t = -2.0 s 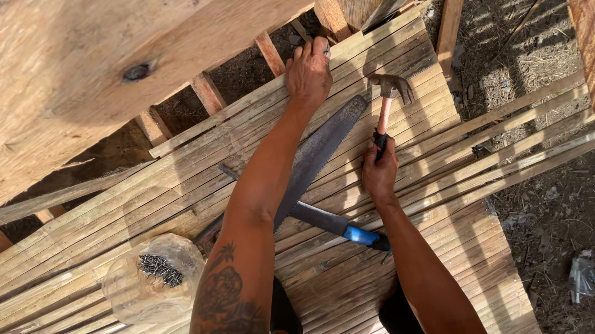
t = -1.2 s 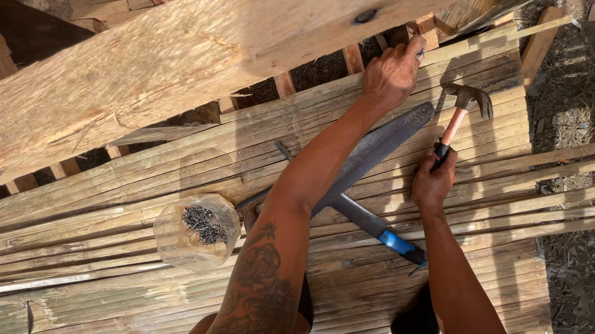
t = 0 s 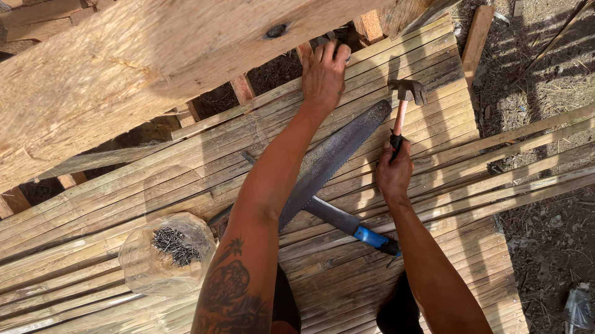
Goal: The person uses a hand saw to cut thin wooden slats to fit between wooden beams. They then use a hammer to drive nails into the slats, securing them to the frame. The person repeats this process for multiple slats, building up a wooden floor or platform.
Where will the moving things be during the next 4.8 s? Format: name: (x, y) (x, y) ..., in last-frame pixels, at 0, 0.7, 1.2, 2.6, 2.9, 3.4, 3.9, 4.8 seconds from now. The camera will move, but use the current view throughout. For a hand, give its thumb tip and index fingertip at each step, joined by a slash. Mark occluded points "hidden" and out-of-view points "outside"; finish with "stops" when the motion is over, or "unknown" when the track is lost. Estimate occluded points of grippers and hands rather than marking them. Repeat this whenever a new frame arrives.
claw hammer: (401, 114) (411, 73) (419, 77) (452, 70) (428, 52) (336, 101) (229, 183) (414, 95)
short bamboo slat: (281, 91) (292, 78) stops
left hand: (337, 67)/(342, 52) (300, 86)/(297, 75) (396, 50)/(395, 49) (356, 99)/(355, 67) (354, 98)/(356, 65) (275, 121)/(269, 110) (184, 233)/(185, 233) (324, 118)/(333, 115)
right hand: (390, 145)/(395, 140) (400, 106)/(402, 106) (415, 109)/(413, 114) (436, 97)/(437, 91) (420, 88)/(422, 85) (339, 125)/(344, 131) (242, 201)/(255, 193) (404, 126)/(400, 123)

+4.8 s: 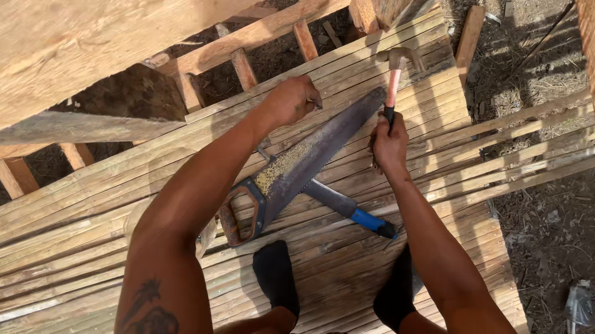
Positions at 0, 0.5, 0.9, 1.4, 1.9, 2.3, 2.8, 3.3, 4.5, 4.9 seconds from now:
claw hammer: (392, 86) (476, 62) (473, 92) (513, 71) (486, 30) (505, 55) (347, 101) (210, 182) (349, 116) (370, 96)
left hand: (313, 108)/(321, 104) (441, 59)/(437, 52) (427, 77)/(422, 64) (449, 68)/(452, 55) (369, 99)/(365, 64) (366, 101)/(363, 68) (247, 112)/(250, 114) (188, 219)/(187, 214) (315, 69)/(311, 57) (330, 74)/(327, 70)
right hand: (384, 114)/(382, 113) (465, 89)/(463, 84) (469, 99)/(466, 93) (484, 100)/(485, 91) (466, 68)/(460, 62) (467, 69)/(459, 61) (347, 125)/(348, 126) (233, 204)/(236, 194) (350, 149)/(351, 146) (365, 126)/(365, 120)

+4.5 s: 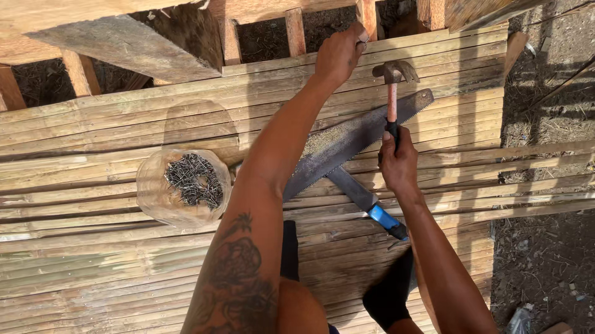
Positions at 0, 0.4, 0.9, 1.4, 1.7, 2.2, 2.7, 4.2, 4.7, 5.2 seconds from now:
claw hammer: (391, 100) (422, 84) (392, 67) (423, 48) (383, 62) (261, 118) (257, 131) (234, 90) (249, 77) (230, 93)
left hand: (364, 46)/(364, 32) (376, 56)/(373, 51) (345, 55)/(338, 56) (346, 57)/(338, 58) (331, 58)/(332, 45) (186, 185)/(184, 183) (183, 184)/(182, 173) (215, 80)/(215, 78) (226, 91)/(213, 83) (227, 98)/(202, 85)
right hand: (384, 132)/(384, 131) (410, 113)/(409, 107) (397, 95)/(397, 100) (406, 89)/(403, 95) (382, 102)/(384, 111) (283, 147)/(293, 146) (271, 156)/(282, 153) (258, 117)/(262, 116) (251, 107)/(256, 108) (251, 113)/(257, 112)

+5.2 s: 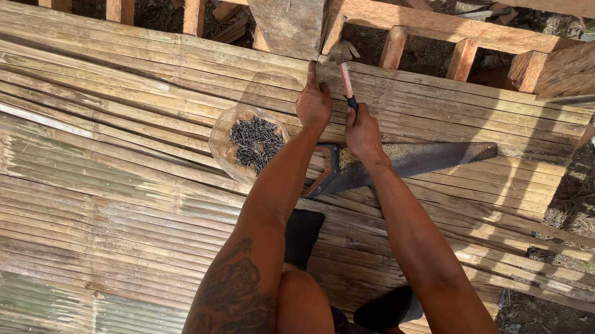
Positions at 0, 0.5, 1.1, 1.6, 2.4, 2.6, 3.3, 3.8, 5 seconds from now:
claw hammer: (347, 81) (351, 84) (351, 106) (377, 101) (438, 100) (428, 85) (426, 84) (408, 127) (353, 179)
clear plastic nail container: (249, 143) (249, 143) (249, 143) (249, 143) (249, 143) (249, 143) (249, 143) (249, 143) (227, 165)
left hand: (325, 83)/(309, 61) (324, 87)/(318, 76) (275, 126)/(273, 122) (293, 113)/(305, 101) (406, 68)/(408, 65) (403, 68)/(409, 63) (394, 64)/(388, 65) (384, 63)/(386, 53) (182, 161)/(189, 146)
right hand: (356, 107)/(359, 109) (355, 115)/(359, 118) (350, 139)/(355, 140) (376, 133)/(378, 138) (440, 125)/(440, 127) (433, 120)/(435, 124) (431, 112)/(433, 120) (416, 149)/(422, 149) (257, 119)/(261, 111)

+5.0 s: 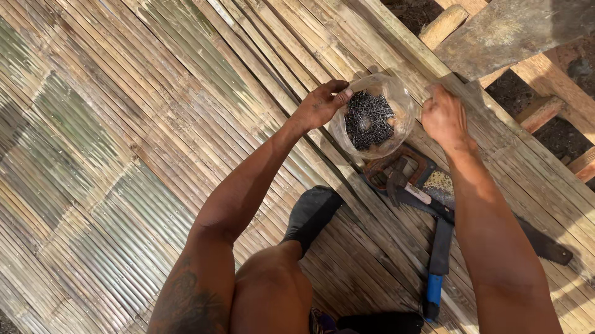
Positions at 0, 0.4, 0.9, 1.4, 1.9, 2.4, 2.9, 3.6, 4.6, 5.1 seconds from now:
claw hammer: (423, 198) (423, 198) (423, 198) (423, 198) (423, 198) (444, 230) (420, 222) stops
hand saw: (448, 197) (448, 197) (448, 197) (448, 197) (448, 197) (448, 197) (474, 200) (495, 200) (573, 244) (586, 238)
clear plastic nail container: (374, 116) (371, 110) (371, 110) (390, 102) (409, 66) (394, 41) (381, 52) (304, 107) stops
long dark bamboo slat: (321, 139) (318, 95) (259, 121) (274, 81) stops
long bamboo slat: hidden hidden hidden hidden hidden hidden hidden (386, 143) (446, 187) (411, 98)
left hand: (353, 87)/(347, 79) (295, 62)/(309, 55) (258, 110)/(240, 107) (353, 94)/(350, 83) (380, 44)/(393, 29) (403, 99)/(426, 90) (374, 86)/(379, 84) (395, 128)/(408, 121) (462, 193)/(466, 186) (415, 115)/(433, 99)
right hand: (425, 95)/(430, 92) (325, 109)/(340, 103) (315, 157)/(314, 147) (407, 156)/(419, 158) (391, 169)/(414, 154) (393, 181)/(410, 165) (399, 147)/(429, 146) (475, 141)/(517, 154) (560, 184)/outside (542, 189)/outside

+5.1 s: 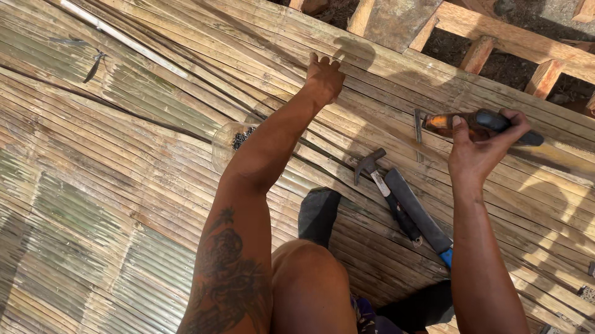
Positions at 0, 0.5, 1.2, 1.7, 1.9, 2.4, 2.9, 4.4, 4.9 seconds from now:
hand saw: (530, 141) (516, 132) (585, 172) (582, 222) (563, 221) (542, 237) (581, 184) (594, 162) (565, 203)
long bamboo slat: (321, 88) (375, 125) (425, 41) (460, 49) (467, 54) (472, 61) (468, 62) (481, 56) (481, 62)
left hand: (330, 101)/(340, 81) (388, 147)/(397, 135) (474, 101)/(498, 85) (491, 85)/(513, 65) (534, 110)/(553, 94) (546, 118)/(568, 101) (570, 133)/(580, 125) (581, 132)/(589, 131) (591, 128)/outside
right hand: (447, 119)/(491, 111) (425, 135)/(462, 118) (503, 184)/(574, 175) (549, 250)/(557, 261) (529, 257)/(532, 266) (533, 304)/(538, 307) (580, 238)/(584, 239) (592, 204)/(588, 209) (583, 235)/(579, 237)

